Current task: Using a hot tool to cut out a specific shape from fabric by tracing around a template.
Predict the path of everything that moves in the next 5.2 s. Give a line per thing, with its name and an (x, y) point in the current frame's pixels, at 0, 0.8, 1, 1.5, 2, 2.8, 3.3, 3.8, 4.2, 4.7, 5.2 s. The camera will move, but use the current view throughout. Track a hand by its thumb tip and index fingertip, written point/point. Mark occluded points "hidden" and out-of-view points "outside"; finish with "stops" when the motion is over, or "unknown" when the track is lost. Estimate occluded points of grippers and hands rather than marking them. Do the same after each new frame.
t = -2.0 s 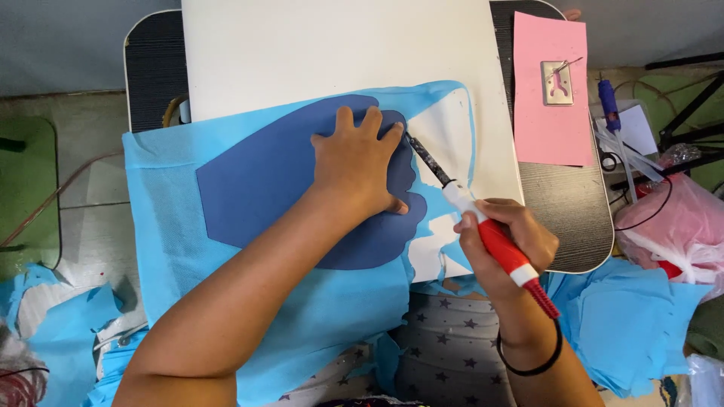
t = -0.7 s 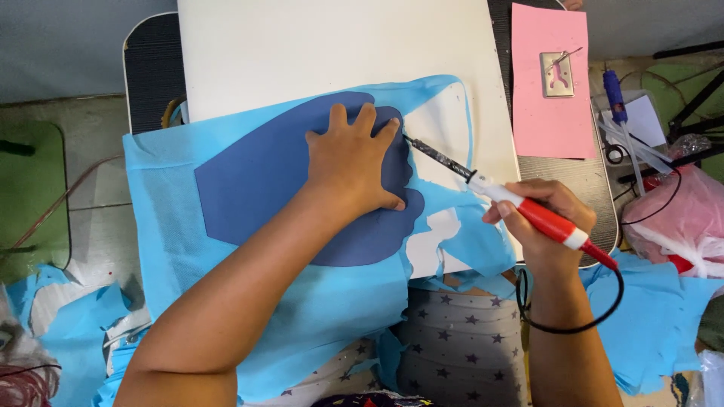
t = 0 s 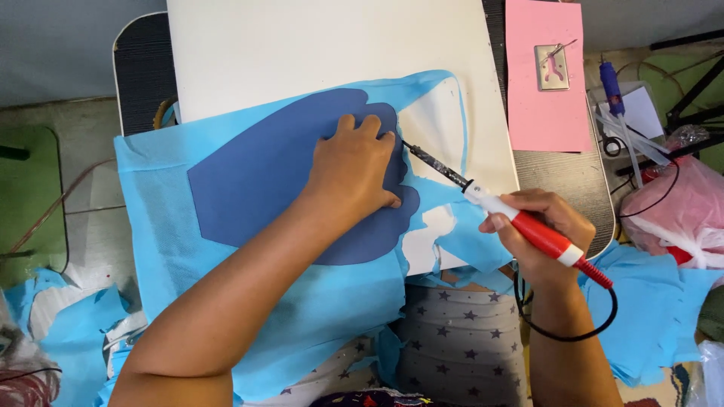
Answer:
red and white soldering iron: (515, 218) (473, 263) (452, 272) (448, 270) (473, 268) (516, 251) (522, 248) (494, 250) (507, 256) (525, 250) (477, 291)
left hand: (389, 204)/(387, 146) (389, 206)/(391, 152) (389, 205)/(390, 151) (389, 204)/(389, 154) (387, 203)/(388, 156) (388, 208)/(390, 159) (390, 207)/(392, 157) (387, 208)/(392, 164) (389, 207)/(389, 169) (386, 205)/(391, 174) (382, 206)/(392, 179)
right hand: (493, 216)/(502, 200) (451, 252)/(467, 239) (433, 260)/(446, 253) (430, 258)/(444, 248) (457, 256)/(466, 251) (494, 244)/(503, 232) (496, 244)/(507, 230) (470, 247)/(485, 232) (483, 251)/(495, 238) (496, 247)/(505, 231) (468, 286)/(476, 274)

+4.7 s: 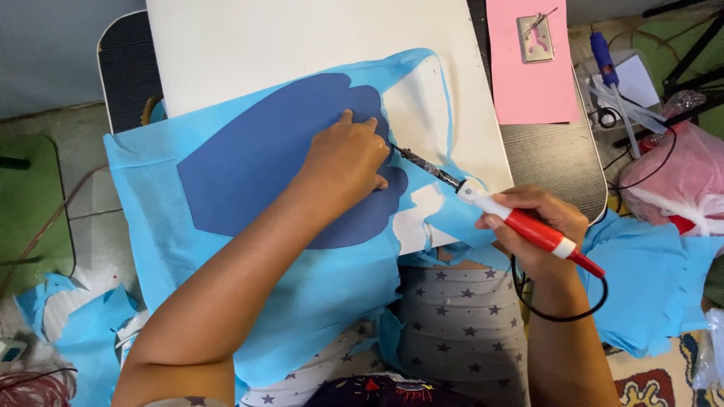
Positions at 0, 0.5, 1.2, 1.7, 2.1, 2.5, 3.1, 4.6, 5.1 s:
red and white soldering iron: (511, 218) (467, 262) (418, 281) (419, 279) (434, 280) (516, 192) (537, 142) (536, 120) (539, 124)
right hand: (484, 217)/(491, 201) (458, 257)/(465, 245) (406, 267)/(414, 258) (405, 268)/(415, 258) (418, 274)/(433, 264) (488, 182)/(493, 186) (513, 138)/(520, 146) (527, 143)/(519, 124) (532, 147)/(521, 127)

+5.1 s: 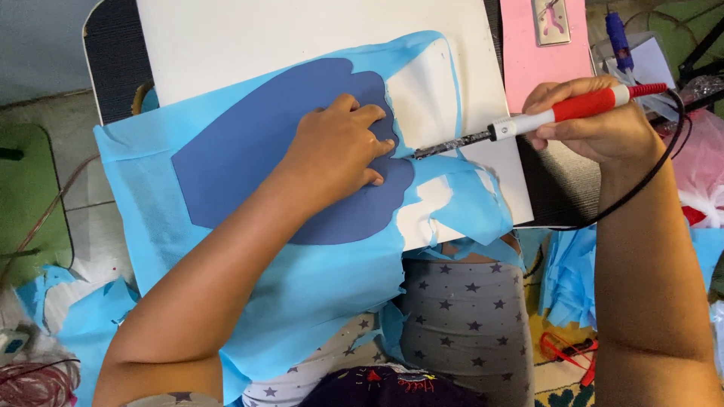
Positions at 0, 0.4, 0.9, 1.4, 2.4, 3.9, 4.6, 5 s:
red and white soldering iron: (554, 114) (554, 118) (572, 126) (553, 126) (553, 211) (437, 322) (412, 338) (420, 341)
left hand: (377, 180)/(388, 147) (396, 179)/(389, 154) (394, 176)/(384, 154) (391, 176)/(383, 154) (374, 167)/(402, 168) (392, 188)/(401, 177) (393, 193)/(402, 172) (391, 194)/(403, 175)
right hand: (545, 139)/(535, 117) (544, 143)/(535, 118) (556, 153)/(549, 126) (539, 153)/(535, 127) (528, 216)/(535, 195) (432, 309)/(435, 300) (396, 316)/(413, 314) (401, 318)/(419, 322)

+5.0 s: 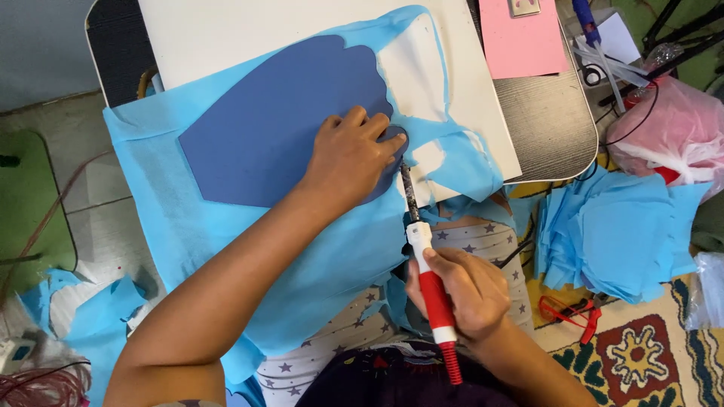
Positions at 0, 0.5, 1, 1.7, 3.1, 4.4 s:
red and white soldering iron: (429, 275) (482, 264) (473, 281) (492, 264) (550, 229) (459, 300)
left hand: (389, 158)/(399, 137) (389, 159)/(401, 141) (390, 162)/(401, 142) (392, 162)/(400, 144) (382, 172)/(399, 143) (384, 181)/(396, 143)
right hand: (409, 257)/(426, 258) (464, 250)/(473, 248) (453, 265)/(466, 262) (472, 250)/(482, 249) (516, 215)/(533, 212) (440, 282)/(458, 276)

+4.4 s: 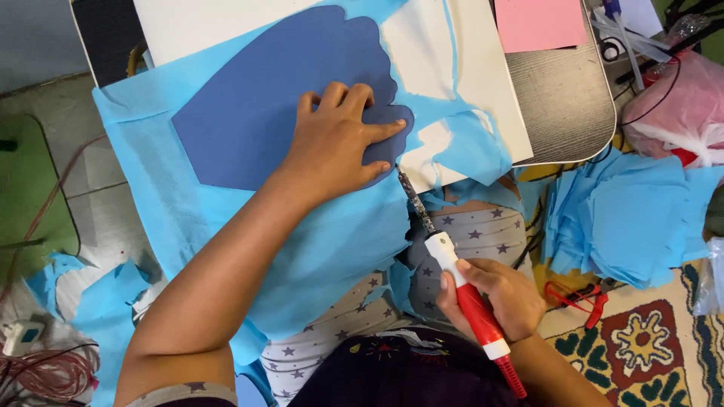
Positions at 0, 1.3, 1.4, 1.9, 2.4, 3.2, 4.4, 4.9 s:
red and white soldering iron: (465, 288) (555, 155) (555, 147) (555, 112) (565, 94) (559, 110) (445, 249) (444, 244)
left hand: (387, 165)/(400, 124) (386, 153)/(401, 122) (386, 153)/(401, 123) (386, 154)/(400, 122) (386, 154)/(400, 122) (386, 155)/(400, 122) (314, 177)/(366, 142) (318, 180)/(366, 141)
right hand: (445, 270)/(464, 264) (525, 167)/(530, 145) (528, 155)/(530, 139) (537, 120)/(531, 113) (550, 97)/(542, 93) (542, 114)/(535, 107) (421, 250)/(425, 235) (421, 246)/(424, 230)

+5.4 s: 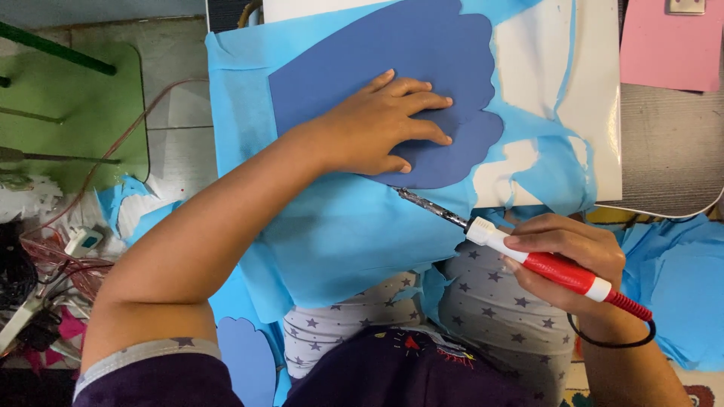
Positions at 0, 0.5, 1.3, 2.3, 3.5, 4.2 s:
red and white soldering iron: (529, 260) (550, 250) (590, 233) (628, 182) (641, 166) (653, 160)
left hand: (402, 168)/(445, 141) (405, 178)/(447, 141) (421, 174)/(460, 147) (446, 175)/(462, 146) (452, 176)/(460, 150) (451, 173)/(472, 164)
right hand: (506, 265)/(511, 244) (527, 259)/(532, 238) (561, 249)/(566, 223) (624, 208)/(594, 180) (670, 194)/(616, 165) (687, 177)/(628, 162)

